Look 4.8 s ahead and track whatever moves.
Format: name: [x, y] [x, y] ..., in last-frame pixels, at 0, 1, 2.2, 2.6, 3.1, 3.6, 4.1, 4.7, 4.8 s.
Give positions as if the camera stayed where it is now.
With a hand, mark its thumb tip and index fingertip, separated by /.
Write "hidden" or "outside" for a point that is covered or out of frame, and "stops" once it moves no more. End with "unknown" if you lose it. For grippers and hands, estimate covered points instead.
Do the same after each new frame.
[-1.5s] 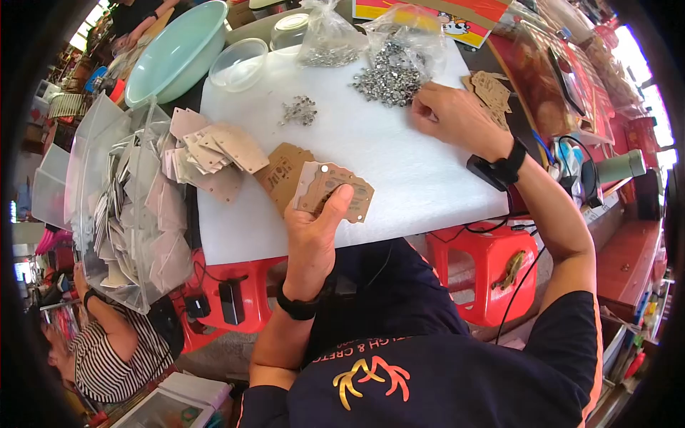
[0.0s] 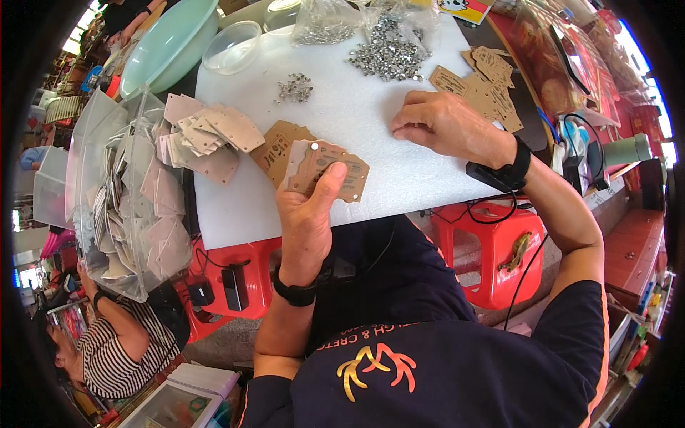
brown printed tag with white backing and rivets: [325, 171] [331, 165] [337, 172] [343, 174] [321, 165] [305, 157] [274, 175] [272, 180] [272, 181]
left hand: [337, 167]/[333, 151] [349, 162]/[344, 145] [356, 171]/[347, 150] [366, 176]/[354, 154] [334, 162]/[328, 142] [333, 169]/[330, 147] [296, 181]/[296, 166] [297, 189]/[296, 175] [295, 190]/[296, 176]
right hand: [405, 134]/[400, 127] [367, 154]/[368, 147] [372, 161]/[365, 152] [372, 165]/[370, 161] [371, 158]/[371, 173] [350, 153]/[354, 161] [337, 105]/[342, 109] [307, 97]/[309, 92] [312, 95]/[315, 90]

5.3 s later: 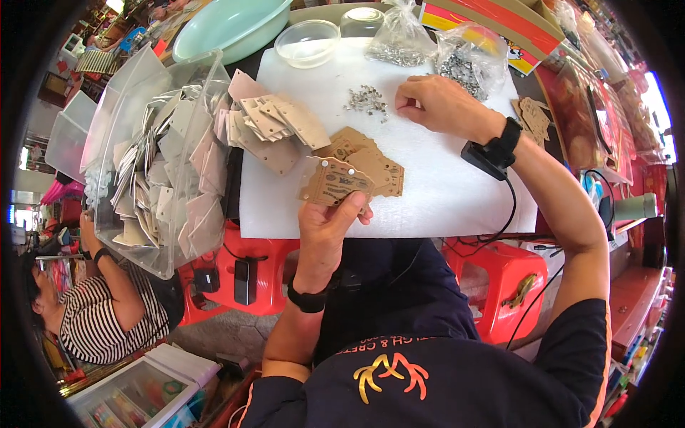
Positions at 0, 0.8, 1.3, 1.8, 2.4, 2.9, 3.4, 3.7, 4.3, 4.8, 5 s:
brown printed tag with white backing and rivets: [336, 183] [335, 171] [332, 144] [337, 123] [355, 107] [373, 102] [376, 99] [382, 99] [387, 100] stops
left hand: [359, 196]/[359, 182] [363, 186]/[362, 168] [356, 156]/[358, 143] [360, 133]/[365, 127] [381, 117]/[376, 101] [400, 120]/[399, 101] [404, 117]/[404, 100] [410, 119]/[410, 103] [403, 115]/[413, 107] [410, 112]/[415, 99] [406, 108]/[417, 100]
right hand: [406, 110]/[407, 105] [390, 121]/[394, 114] [412, 119]/[411, 116] [412, 128]/[413, 125] [409, 127]/[409, 130] [420, 117]/[410, 124] [424, 118]/[412, 122] [435, 113]/[424, 120] stops

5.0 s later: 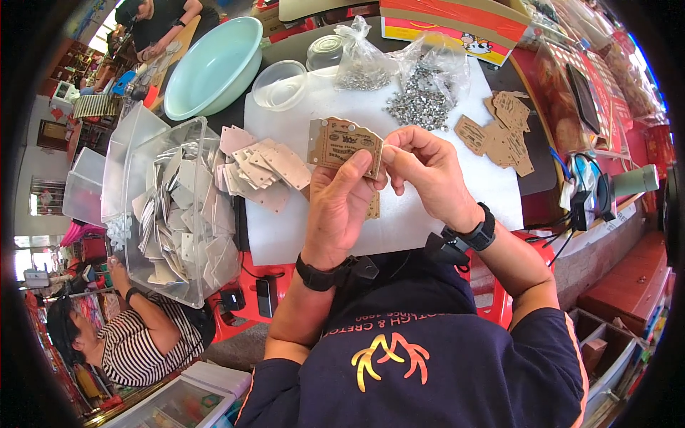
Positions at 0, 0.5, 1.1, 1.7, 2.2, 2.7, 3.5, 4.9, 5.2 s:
brown printed tag with white backing and rivets: [346, 147] [345, 145] [343, 145] [340, 148] [352, 144] [351, 145] [347, 143] [361, 168] [348, 170]
left hand: [358, 153]/[368, 143] [355, 156]/[365, 141] [367, 160]/[367, 142] [366, 156]/[362, 140] [361, 150]/[372, 145] [365, 154]/[374, 143] [372, 150]/[361, 128] [380, 180]/[379, 164] [365, 181]/[360, 160]
right hand: [389, 151]/[382, 153] [386, 152]/[381, 153] [394, 151]/[383, 156] [392, 141]/[380, 149] [391, 146]/[381, 153] [388, 147]/[382, 156] [393, 144]/[381, 148] [397, 172]/[391, 173] [452, 133]/[452, 133]

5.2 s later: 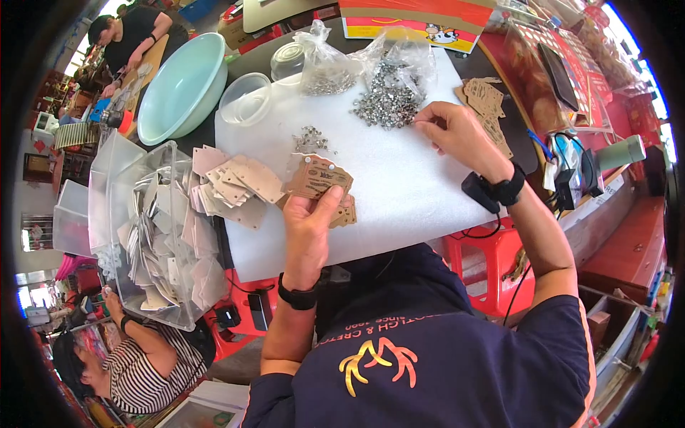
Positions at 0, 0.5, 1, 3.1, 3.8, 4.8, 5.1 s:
brown printed tag with white backing and rivets: [319, 179] [316, 180] [318, 181] [325, 165] [326, 170] [330, 174] [331, 172]
left hand: [337, 188]/[330, 167] [336, 189]/[330, 168] [339, 188]/[334, 167] [350, 166]/[347, 151] [353, 170]/[346, 151] [353, 174]/[351, 159] [353, 175]/[351, 158]
right hand: [423, 127]/[423, 127] [419, 120]/[422, 118] [426, 123]/[425, 113] [369, 170]/[371, 163] [370, 174]/[373, 169] [367, 168]/[366, 164] [369, 173]/[368, 164]

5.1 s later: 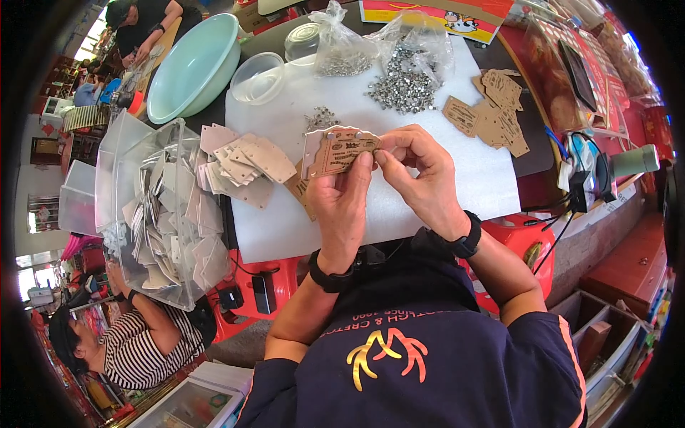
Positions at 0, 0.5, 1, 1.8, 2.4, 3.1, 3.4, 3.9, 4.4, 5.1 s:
brown printed tag with white backing and rivets: [341, 151] [354, 157] [373, 148] [494, 105] [499, 89] stops
brown printed tag: [296, 183] [296, 183] [296, 183] [296, 183] [296, 206] [266, 244] [251, 242] [233, 247] [229, 220] [258, 181]
white backing card with holes: hidden hidden hidden [268, 162] [268, 162] [268, 162] [270, 162] [273, 133] [303, 142] [358, 134]
left hand: [365, 157]/[364, 140] [374, 166]/[374, 151] [384, 165]/[383, 145] [332, 197]/[335, 187] [325, 217]/[311, 195] [324, 224]/[322, 211] [298, 224]/[301, 213] [282, 225]/[286, 213] [262, 197]/[273, 178] [291, 172]/[285, 155]
right hand: [382, 156]/[380, 147] [384, 163]/[381, 164] [412, 146]/[407, 153] [467, 97]/[472, 101] [353, 206]/[335, 181] [331, 202]/[323, 196] [289, 177]/[280, 155] [297, 133]/[305, 131] [342, 132]/[337, 147] [398, 136]/[386, 149]

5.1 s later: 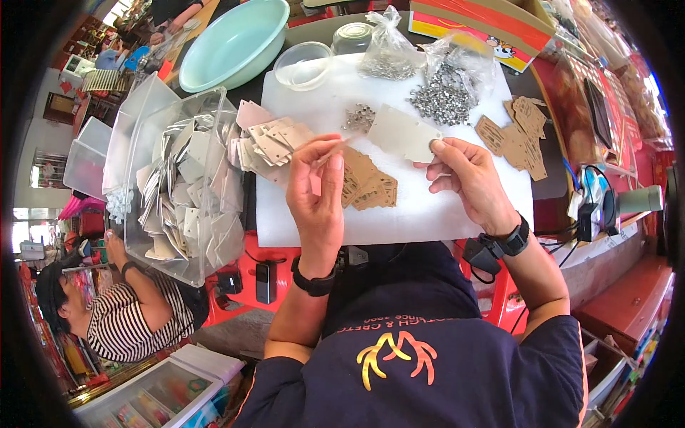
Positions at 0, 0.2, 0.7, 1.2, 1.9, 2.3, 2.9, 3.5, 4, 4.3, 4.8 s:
brown printed tag: [335, 151] [364, 155] [380, 167] [387, 187] [373, 154] [409, 182] [418, 152] [447, 171] [464, 172] [430, 160] [430, 163]
white backing card with holes: [404, 134] [408, 152] [398, 152] [405, 176] [386, 180] [404, 178] [397, 152] [416, 169] [429, 172] [399, 164] [402, 155]
left hand: [335, 158]/[331, 141] [359, 169]/[368, 154] [357, 184]/[385, 164] [369, 206]/[391, 186] [362, 155]/[387, 131] [406, 168]/[425, 162] [388, 157]/[402, 144] [400, 167]/[413, 149] [406, 171]/[420, 150] [410, 176]/[396, 133] [402, 175]/[412, 149]
right hand: [439, 143]/[425, 153] [430, 152]/[416, 163] [429, 161]/[408, 177] [430, 177]/[412, 189] [403, 175]/[391, 168] [417, 145]/[413, 143] [443, 139]/[434, 142] [450, 150]/[425, 146] [461, 157]/[436, 154] [452, 149]/[427, 143] [449, 159]/[438, 136]

